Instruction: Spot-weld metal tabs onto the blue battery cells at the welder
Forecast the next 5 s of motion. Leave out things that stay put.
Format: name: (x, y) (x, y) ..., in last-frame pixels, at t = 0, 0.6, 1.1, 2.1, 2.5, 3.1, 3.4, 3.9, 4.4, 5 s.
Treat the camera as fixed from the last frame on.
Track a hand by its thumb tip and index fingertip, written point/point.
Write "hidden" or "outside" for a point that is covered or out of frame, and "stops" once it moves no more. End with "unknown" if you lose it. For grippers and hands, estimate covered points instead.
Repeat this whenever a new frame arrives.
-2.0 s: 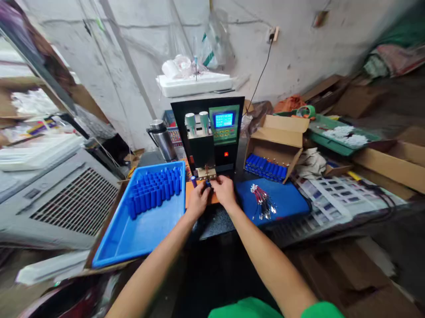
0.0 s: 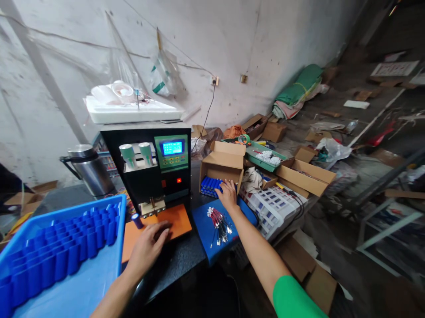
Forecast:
blue battery cell: (137, 221) (137, 221) (137, 221) (137, 221) (137, 221) (135, 227) (156, 226) stops
red and black wire lead with metal tabs: hidden hidden (212, 210) (183, 222) (177, 226) (175, 230) (175, 228) (169, 221) (166, 220) (166, 219)
left hand: (170, 229)/(171, 226) (171, 231)/(173, 227) (169, 233)/(172, 228) (175, 236)/(177, 234) (169, 232)/(170, 236) (141, 228)/(127, 223) (162, 228)/(163, 225) (167, 229)/(168, 223) stops
right hand: (217, 189)/(218, 186) (218, 202)/(216, 204) (212, 207)/(211, 210) (186, 209)/(187, 212) (176, 217)/(177, 217) (176, 224)/(177, 226) (176, 222)/(177, 225) (170, 217)/(171, 220) (163, 219)/(162, 221) (163, 219)/(162, 220)

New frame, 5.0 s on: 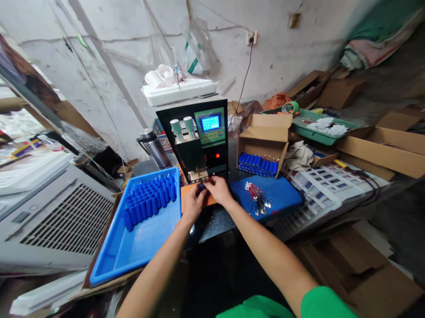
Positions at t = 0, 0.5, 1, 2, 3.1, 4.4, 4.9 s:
red and black wire lead with metal tabs: (206, 182) (206, 182) (207, 184) (213, 188) (216, 190) (209, 186) (206, 184)
left hand: (207, 189)/(208, 184) (207, 190)/(208, 183) (207, 189)/(208, 185) (204, 196)/(204, 201) (209, 202)/(211, 191) (205, 190)/(207, 185) (205, 190)/(207, 184)
right hand: (204, 182)/(203, 183) (204, 182)/(203, 183) (208, 184)/(209, 186) (213, 182)/(215, 187) (213, 184)/(216, 189) (208, 181)/(210, 185) (205, 182)/(206, 186)

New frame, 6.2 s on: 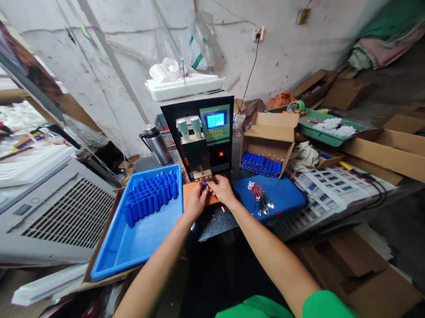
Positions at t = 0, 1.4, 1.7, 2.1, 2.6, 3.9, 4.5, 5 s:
red and black wire lead with metal tabs: hidden hidden hidden hidden (251, 178) (229, 174) (216, 186) (214, 192)
left hand: (208, 188)/(211, 183) (212, 187)/(212, 184) (212, 187)/(212, 186) (212, 187)/(212, 188) (212, 188)/(213, 189) (215, 190)/(216, 187) (211, 190)/(213, 194) (198, 194)/(202, 192)
right hand: (207, 180)/(209, 184) (257, 158)/(257, 153) (261, 161)/(261, 156) (264, 160)/(262, 155) (256, 175)/(253, 177) (233, 163)/(233, 166) (216, 179)/(215, 183) (213, 188)/(215, 190)

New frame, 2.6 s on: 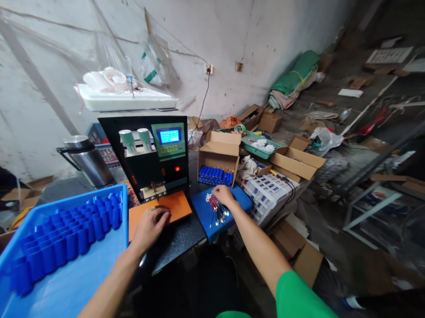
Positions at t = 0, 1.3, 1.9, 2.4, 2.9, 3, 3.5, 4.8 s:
blue battery cell: hidden hidden hidden hidden hidden hidden (110, 224) (160, 211)
red and black wire lead with metal tabs: (211, 195) (187, 193) (173, 209) (171, 216) (167, 218) (167, 218) (170, 215) (169, 206)
left hand: (169, 212)/(170, 213) (172, 213)/(173, 210) (168, 214)/(170, 219) (151, 222)/(156, 220) (112, 236)/(121, 215) (112, 235)/(120, 216) (116, 225)/(113, 218) (167, 212)/(168, 209)
right hand: (214, 191)/(212, 194) (190, 182)/(191, 185) (173, 201)/(172, 205) (170, 211)/(173, 214) (169, 212)/(171, 215) (169, 212)/(172, 214) (171, 209)/(172, 213) (171, 200)/(171, 205)

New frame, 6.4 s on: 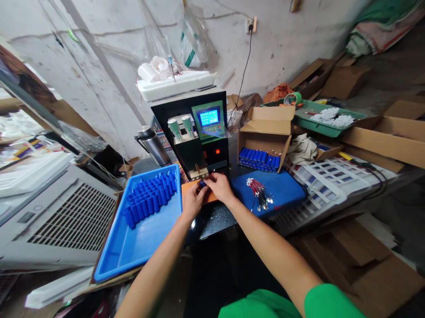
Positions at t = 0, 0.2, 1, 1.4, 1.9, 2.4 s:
red and black wire lead with metal tabs: (206, 179) (207, 181) (215, 185) (209, 190) (214, 185) (216, 184)
left hand: (208, 186)/(209, 182) (208, 187)/(209, 182) (203, 191)/(203, 193) (208, 192)/(208, 196) (206, 193)/(206, 195) (207, 190)/(208, 182)
right hand: (204, 178)/(204, 180) (207, 181)/(208, 182) (211, 180)/(214, 185) (208, 188)/(210, 189) (214, 181)/(215, 184) (215, 178)/(216, 182)

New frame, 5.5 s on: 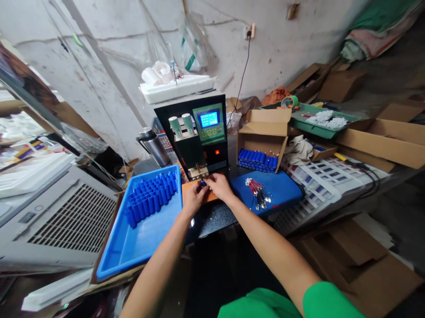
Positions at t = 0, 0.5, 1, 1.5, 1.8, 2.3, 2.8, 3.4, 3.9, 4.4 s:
red and black wire lead with metal tabs: hidden hidden hidden hidden hidden (246, 177) (252, 163) (220, 175) (211, 180) (211, 183)

